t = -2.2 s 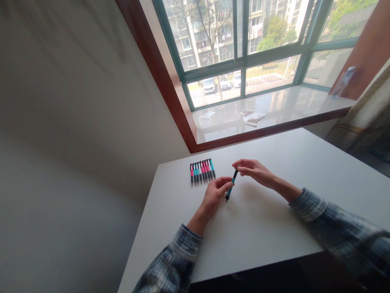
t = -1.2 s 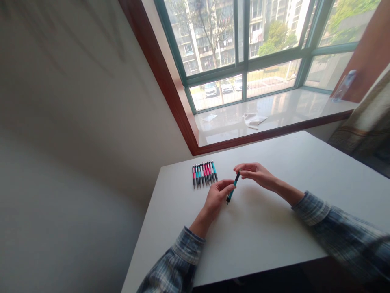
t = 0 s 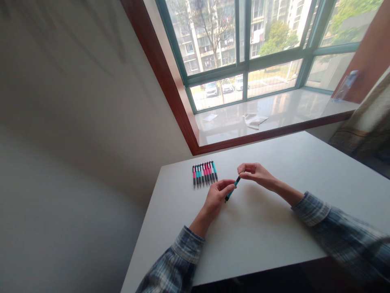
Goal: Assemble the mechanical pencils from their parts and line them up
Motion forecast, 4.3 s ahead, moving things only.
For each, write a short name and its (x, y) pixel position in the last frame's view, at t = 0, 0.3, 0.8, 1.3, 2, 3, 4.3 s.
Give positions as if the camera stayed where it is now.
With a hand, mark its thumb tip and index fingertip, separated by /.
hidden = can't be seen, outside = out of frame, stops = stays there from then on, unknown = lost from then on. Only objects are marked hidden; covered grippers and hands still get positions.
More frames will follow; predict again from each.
teal mechanical pencil: (233, 188) (233, 188) (233, 188) (238, 167) (220, 174) (215, 172) (220, 171)
left hand: (237, 186)/(237, 183) (237, 186)/(238, 183) (236, 186)/(237, 183) (229, 180)/(225, 169) (186, 173)/(188, 171) (190, 175)/(194, 174) (200, 171)/(200, 168)
right hand: (240, 176)/(239, 176) (240, 176)/(241, 176) (240, 174)/(242, 176) (248, 158)/(247, 158) (223, 184)/(217, 185) (220, 185)/(215, 186) (225, 250)/(221, 251)

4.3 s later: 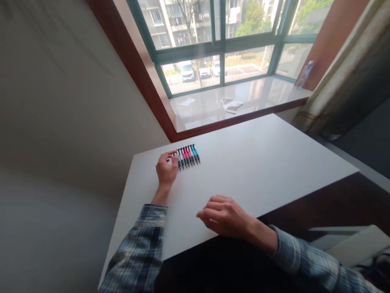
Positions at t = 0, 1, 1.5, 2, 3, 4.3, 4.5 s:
bunch of teal and pink mechanical pencils: (187, 156) (187, 156) (187, 156) (176, 163) (182, 162) (246, 131) (244, 132)
left hand: (176, 155)/(176, 152) (170, 151)/(168, 146) (149, 154)/(156, 147) (143, 158)/(148, 151) (159, 156)/(160, 150) (197, 164)/(200, 164) (197, 164)/(200, 164)
right hand: (202, 218)/(199, 220) (207, 234)/(198, 217) (190, 150)/(201, 145) (164, 158)/(186, 142) (186, 170)/(185, 165) (246, 135)/(251, 129) (237, 136)/(249, 124)

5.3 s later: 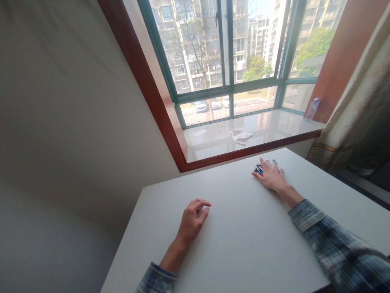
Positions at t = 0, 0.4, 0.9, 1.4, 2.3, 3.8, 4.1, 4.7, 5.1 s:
bunch of teal and pink mechanical pencils: (260, 171) (266, 178) stops
pink-red mechanical pencil barrel: hidden (269, 166) (260, 162) (203, 207) (202, 204) (199, 202) (199, 202) (184, 200) (181, 201)
black pencil grip section: hidden hidden hidden hidden (207, 201) (203, 198) (203, 198) (191, 191) (188, 192)
left hand: (208, 209)/(212, 208) (207, 208)/(212, 207) (207, 207)/(211, 204) (196, 192)/(206, 196) (205, 204)/(208, 201) (200, 200)/(204, 199) (200, 201)/(204, 200) (188, 196)/(191, 194) (185, 196)/(188, 194)
right hand: (254, 171)/(262, 159) (268, 167)/(268, 166) (259, 163)/(257, 159) (206, 209)/(198, 214) (208, 193)/(220, 201) (207, 194)/(206, 196) (207, 194)/(208, 197) (207, 211)/(204, 213) (209, 212)/(206, 214)

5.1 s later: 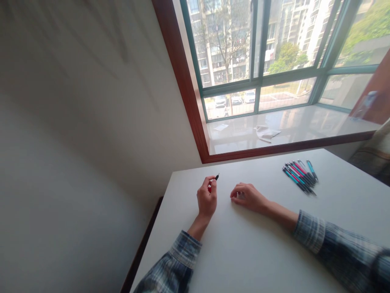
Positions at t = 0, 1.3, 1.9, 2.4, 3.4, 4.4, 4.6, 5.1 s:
pink-red mechanical pencil barrel: (210, 185) (223, 189) (230, 191) (229, 190) stops
black pencil grip section: (217, 177) (232, 183) (237, 187) (235, 186) stops
left hand: (215, 181)/(216, 180) (228, 188)/(230, 186) (235, 190)/(234, 194) (233, 188)/(231, 194) stops
right hand: (235, 199)/(232, 200) (238, 183)/(250, 189) (236, 183)/(249, 188) (237, 182)/(243, 188) (239, 183)/(236, 174) (239, 182)/(237, 175) (239, 182)/(237, 172) (240, 182)/(237, 171)

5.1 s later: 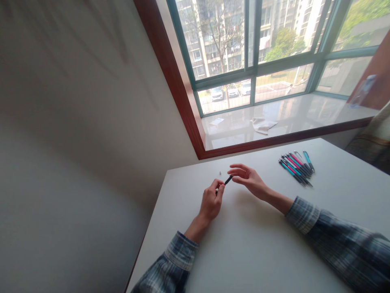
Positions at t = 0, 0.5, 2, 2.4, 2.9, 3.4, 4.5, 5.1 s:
pink-red mechanical pencil barrel: (220, 188) (219, 188) (211, 185) (206, 185) (207, 185) (208, 185) (208, 186) (206, 183)
black pencil grip section: (229, 180) (230, 178) (236, 181) (223, 177) stops
thin inner lead tube: hidden hidden (216, 174) (210, 174) (212, 174) (213, 175) (213, 175) (208, 172)
left hand: (224, 185)/(225, 190) (224, 185)/(225, 189) (215, 179)/(216, 187) (208, 179)/(212, 185) (210, 179)/(214, 186) (211, 179)/(215, 186) (213, 180)/(214, 187) (216, 179)/(216, 180)
right hand: (233, 179)/(230, 168) (234, 177)/(232, 167) (240, 187)/(231, 173) (226, 181)/(224, 157) (226, 183)/(224, 158) (227, 183)/(221, 163) (224, 164)/(225, 166) (216, 183)/(218, 181)

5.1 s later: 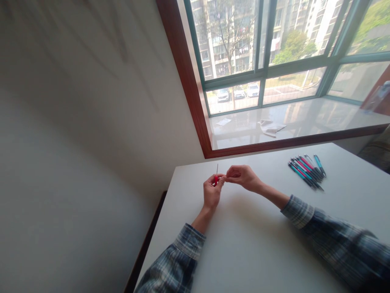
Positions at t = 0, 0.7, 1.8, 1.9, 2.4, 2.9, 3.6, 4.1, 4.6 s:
pink-red mechanical pencil barrel: (216, 180) (220, 186) (219, 184) (219, 184) (225, 178) (223, 176) (223, 175) stops
thin inner lead tube: (218, 169) (232, 165) (241, 174) (241, 175) (238, 176) stops
left hand: (226, 176)/(225, 178) (228, 183)/(229, 184) (225, 186)/(227, 186) (225, 185)/(227, 185) (229, 178)/(231, 179) (228, 178)/(229, 177) (228, 176)/(228, 175) (227, 173)/(229, 173) (227, 172)/(229, 171)
right hand: (226, 180)/(228, 178) (237, 158)/(235, 160) (243, 175)/(239, 176) (242, 175)/(238, 176) (239, 175)/(235, 177) (239, 177)/(235, 178) (239, 177)/(234, 177) stops

